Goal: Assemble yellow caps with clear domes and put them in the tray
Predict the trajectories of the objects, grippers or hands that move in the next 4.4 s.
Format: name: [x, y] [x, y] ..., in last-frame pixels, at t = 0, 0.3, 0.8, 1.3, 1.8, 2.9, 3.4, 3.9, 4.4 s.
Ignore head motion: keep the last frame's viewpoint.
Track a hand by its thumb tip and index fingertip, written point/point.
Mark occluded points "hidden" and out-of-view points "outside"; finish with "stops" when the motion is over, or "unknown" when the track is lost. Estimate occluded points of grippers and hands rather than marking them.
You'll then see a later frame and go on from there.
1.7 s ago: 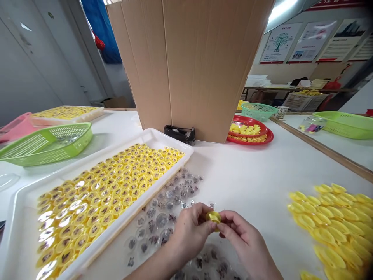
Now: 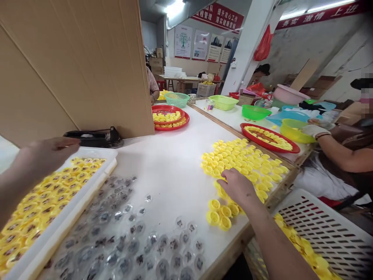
yellow cap: hidden hidden [143, 210] [111, 208] [125, 213] [135, 219] [132, 216] [131, 216] [128, 217]
clear printed dome: hidden hidden hidden hidden [137, 207] [137, 214] [133, 212] [132, 213] [129, 215]
left hand: [87, 149]/[87, 149] [134, 202]/[135, 194] [131, 206]/[137, 196] [105, 203]/[110, 202] [121, 205]/[124, 206] [132, 210]/[139, 212] [127, 211]/[133, 206] [127, 210]/[134, 209] [125, 212]/[131, 211]
right hand: [220, 180]/[221, 181] [218, 184]/[219, 184] [146, 206]/[152, 200] [147, 201]/[139, 201] [139, 205]/[136, 203] [139, 221]/[131, 215] [134, 220]/[128, 212] [137, 216]/[123, 213] [136, 213]/[122, 214]

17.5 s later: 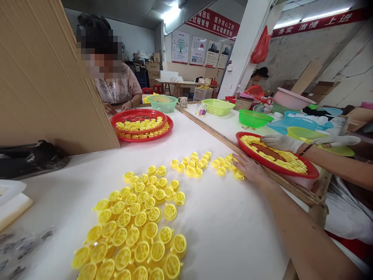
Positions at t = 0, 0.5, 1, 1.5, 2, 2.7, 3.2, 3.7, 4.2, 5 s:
pile of yellow caps: [146, 218] [145, 220] [145, 255] outside stops
right hand: [234, 161]/[232, 154] [216, 167]/[214, 159] [185, 179]/[186, 168] [110, 246]/[116, 233] outside outside outside unknown

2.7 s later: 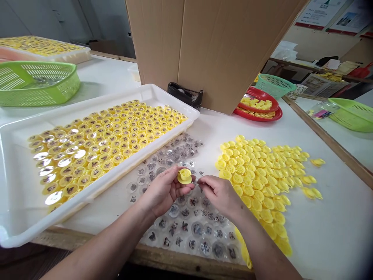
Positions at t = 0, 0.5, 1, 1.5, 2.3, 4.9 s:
yellow cap: [185, 177] [186, 177] [196, 185] [194, 183] [194, 183] hidden
clear printed dome: [197, 181] [200, 176] [204, 175] [195, 180] [195, 182] hidden
left hand: [179, 167]/[186, 169] [185, 170]/[187, 168] [196, 178]/[194, 177] [193, 177]/[194, 176] [194, 179]/[197, 176] [162, 92]/[160, 93]
right hand: [204, 186]/[197, 186] [204, 180]/[201, 182] [209, 177]/[207, 178] [203, 188]/[194, 176] [201, 187]/[195, 178] [235, 167]/[233, 166]

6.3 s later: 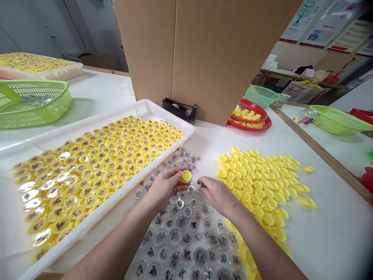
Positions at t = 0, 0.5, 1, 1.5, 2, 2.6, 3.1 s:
yellow cap: [185, 177] [190, 183] [194, 184] [193, 186] [199, 188] [157, 114] hidden
clear printed dome: [199, 184] [194, 180] [195, 183] [193, 185] [199, 186] [157, 112] hidden
left hand: [186, 173]/[187, 170] [192, 180]/[195, 176] [190, 184]/[197, 178] [200, 190]/[200, 184] [198, 191]/[200, 188] [161, 119]/[158, 117] [150, 113]/[148, 113]
right hand: [201, 187]/[197, 188] [196, 185]/[191, 177] [197, 188]/[192, 180] [201, 189]/[194, 187] [200, 194]/[200, 190] [212, 188]/[209, 179] unknown

